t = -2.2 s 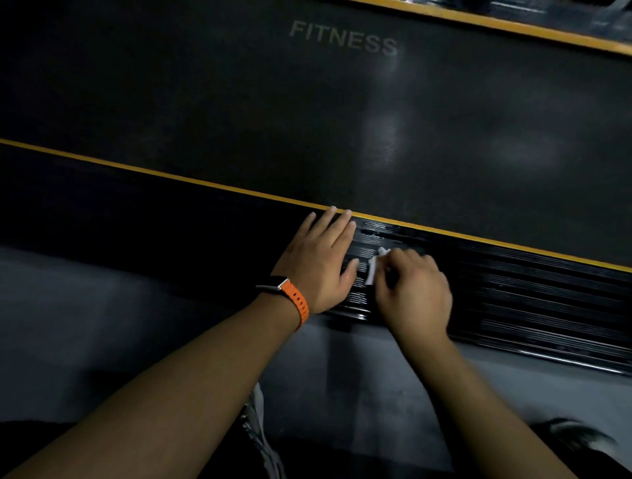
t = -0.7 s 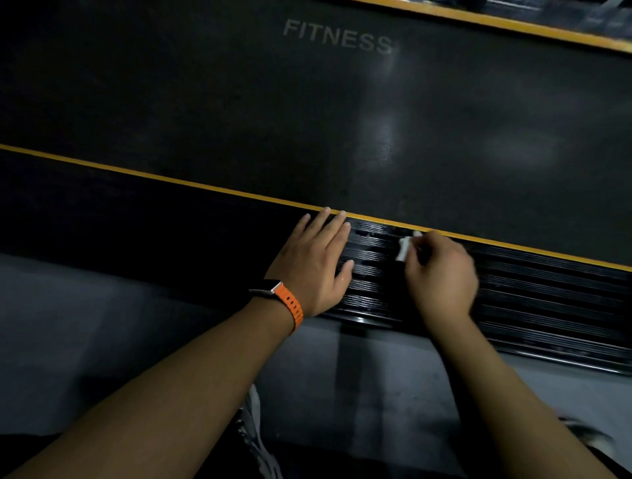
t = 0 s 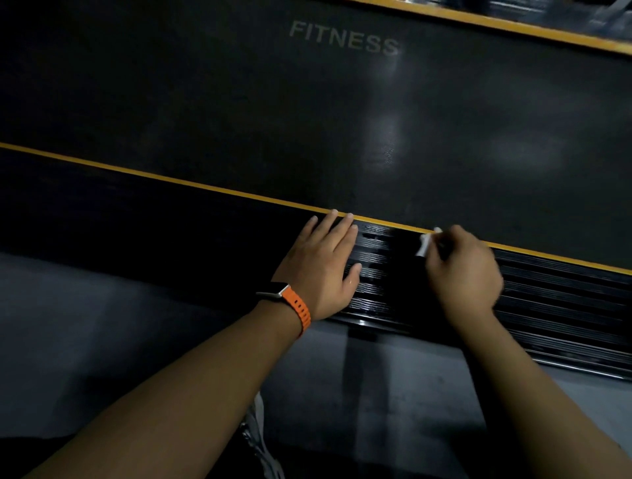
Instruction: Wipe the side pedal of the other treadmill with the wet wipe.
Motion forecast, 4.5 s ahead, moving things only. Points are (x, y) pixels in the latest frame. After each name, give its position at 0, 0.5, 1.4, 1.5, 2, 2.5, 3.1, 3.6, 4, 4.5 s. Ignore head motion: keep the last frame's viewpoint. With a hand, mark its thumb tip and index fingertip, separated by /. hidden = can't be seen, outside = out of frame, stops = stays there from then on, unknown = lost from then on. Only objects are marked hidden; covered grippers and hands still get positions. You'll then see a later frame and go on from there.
white wet wipe: (426, 242) (383, 232) (372, 242) (342, 239) (349, 238) (382, 256) (328, 249) (335, 262) (335, 269) (377, 284)
left hand: (355, 263)/(349, 224) (319, 259)/(318, 226) (314, 260)/(315, 227) stops
right hand: (432, 238)/(438, 247) (392, 229)/(401, 236) (372, 244)/(379, 248) (347, 241)/(352, 244) (365, 246)/(371, 248) (387, 264)/(395, 265) (335, 255)/(339, 257) (352, 273)/(357, 274) (353, 274)/(358, 276) (384, 293)/(391, 293)

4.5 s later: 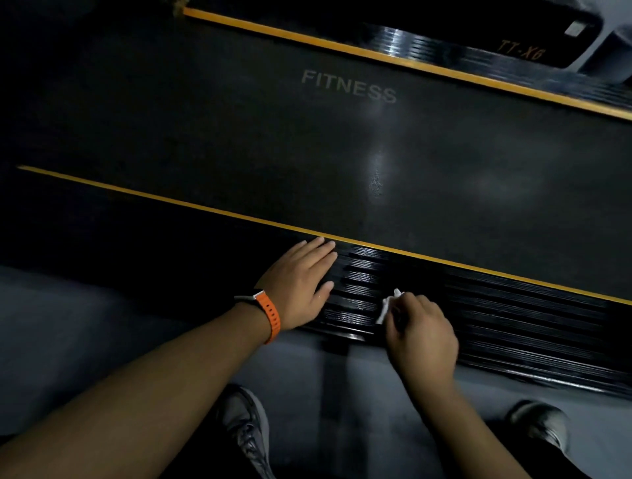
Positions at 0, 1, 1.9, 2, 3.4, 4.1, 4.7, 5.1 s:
white wet wipe: (387, 305) (291, 294) (303, 275) (343, 283) (301, 255) (354, 260) (312, 240) (311, 238)
left hand: (329, 283)/(330, 252) (290, 274)/(293, 245) (282, 270)/(291, 243) (282, 271)/(291, 244) (265, 264)/(270, 237) stops
right hand: (393, 313)/(400, 314) (301, 296)/(306, 296) (320, 277)/(325, 279) (349, 285)/(354, 288) (308, 253)/(312, 259) (356, 271)/(359, 263) (322, 250)/(326, 246) (320, 241)/(323, 243)

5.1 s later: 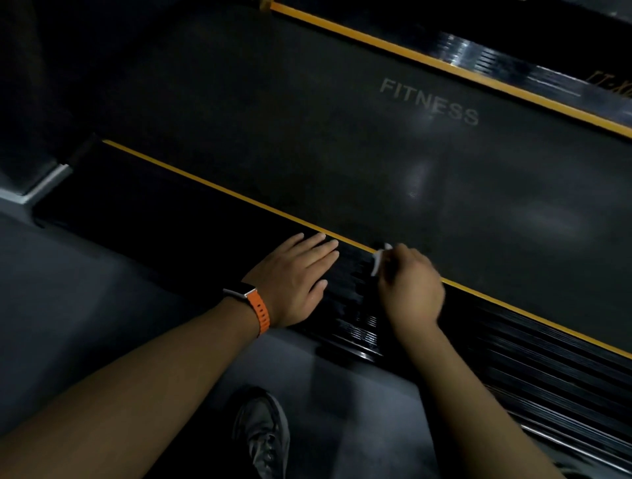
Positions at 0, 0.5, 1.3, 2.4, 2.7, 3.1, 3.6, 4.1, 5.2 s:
white wet wipe: (378, 260) (332, 241) (320, 254) (357, 283) (311, 275) (317, 284) (301, 290) (295, 292) (310, 301)
left hand: (323, 281)/(331, 250) (313, 274)/(323, 245) (299, 269)/(309, 243) (299, 269)/(309, 243) (298, 268)/(308, 243) (299, 269)/(309, 243) (298, 268)/(308, 244) (296, 266)/(309, 244) (260, 248)/(277, 228)
right hand: (387, 265)/(391, 268) (339, 245)/(342, 244) (328, 255)/(332, 261) (370, 291)/(376, 296) (319, 279)/(323, 278) (327, 289)/(329, 285) (314, 295)/(318, 294) (303, 296)/(308, 294) (313, 300)/(317, 300)

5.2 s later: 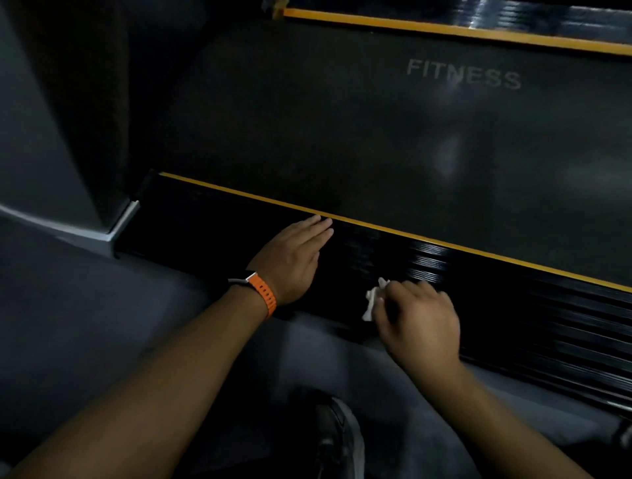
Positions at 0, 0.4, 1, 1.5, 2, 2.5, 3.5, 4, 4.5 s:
white wet wipe: (373, 298) (384, 277) (360, 258) (336, 245) (346, 241) (382, 241) (345, 231) (310, 225) (313, 236)
left hand: (315, 252)/(327, 231) (316, 252)/(327, 230) (317, 251)/(327, 229) (318, 253)/(327, 229) (319, 252)/(327, 229) (318, 252)/(327, 229) (269, 239)/(275, 213) stops
right hand: (376, 297)/(380, 296) (393, 276)/(395, 278) (363, 254)/(368, 257) (343, 248)/(346, 248) (365, 244)/(371, 251) (390, 237)/(397, 246) (351, 234)/(355, 230) (307, 219)/(310, 221) (321, 236)/(323, 229)

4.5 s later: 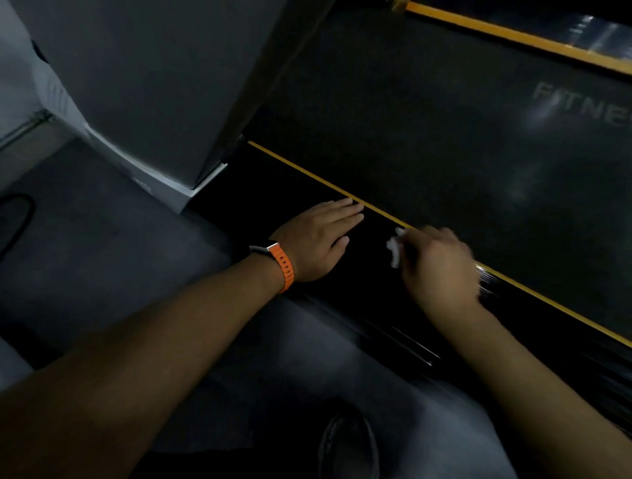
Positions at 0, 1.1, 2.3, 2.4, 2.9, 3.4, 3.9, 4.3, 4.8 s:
white wet wipe: (394, 248) (356, 240) (349, 254) (400, 286) (378, 293) (397, 302) (367, 300) (373, 302) (367, 237)
left hand: (346, 237)/(357, 213) (337, 235)/(349, 211) (335, 233)/(348, 210) (335, 235)/(348, 212) (333, 235)/(349, 211) (321, 232)/(342, 208) (321, 231)/(342, 209) (322, 231)/(342, 208) (321, 230)/(339, 204)
right hand: (405, 250)/(407, 243) (365, 242)/(369, 245) (370, 261)/(376, 267) (410, 287)/(417, 295) (380, 291)/(386, 295) (406, 314)/(411, 311) (364, 295)/(369, 297) (375, 293)/(381, 296) (377, 235)/(381, 242)

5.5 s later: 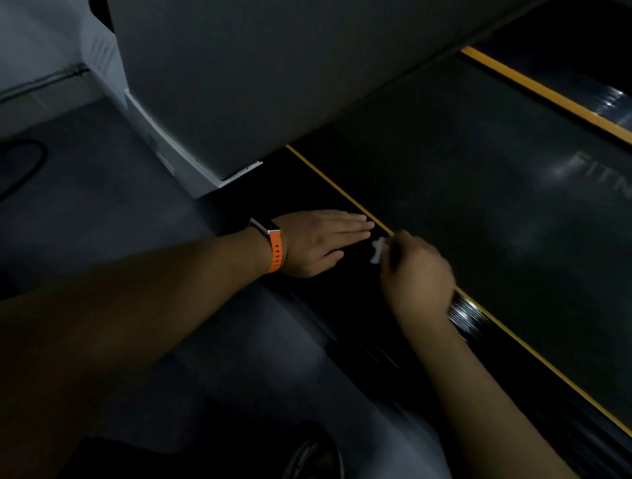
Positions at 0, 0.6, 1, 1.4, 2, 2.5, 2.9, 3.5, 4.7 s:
white wet wipe: (378, 249) (365, 253) (421, 305) (391, 294) (396, 317) (365, 310) (318, 282) (414, 369) (456, 377)
left hand: (342, 252)/(364, 228) (341, 252)/(365, 227) (341, 252)/(363, 229) (342, 252)/(364, 229) (340, 251)/(364, 228) (340, 250)/(362, 228) (339, 252)/(362, 229) (360, 265)/(373, 235) (421, 315)/(433, 288)
right hand: (385, 248)/(388, 252) (373, 251)/(374, 251) (418, 300)/(420, 297) (407, 306)/(410, 309) (409, 334)/(414, 333) (377, 314)/(380, 322) (330, 281)/(333, 286) (423, 381)/(427, 371) (468, 386)/(473, 391)

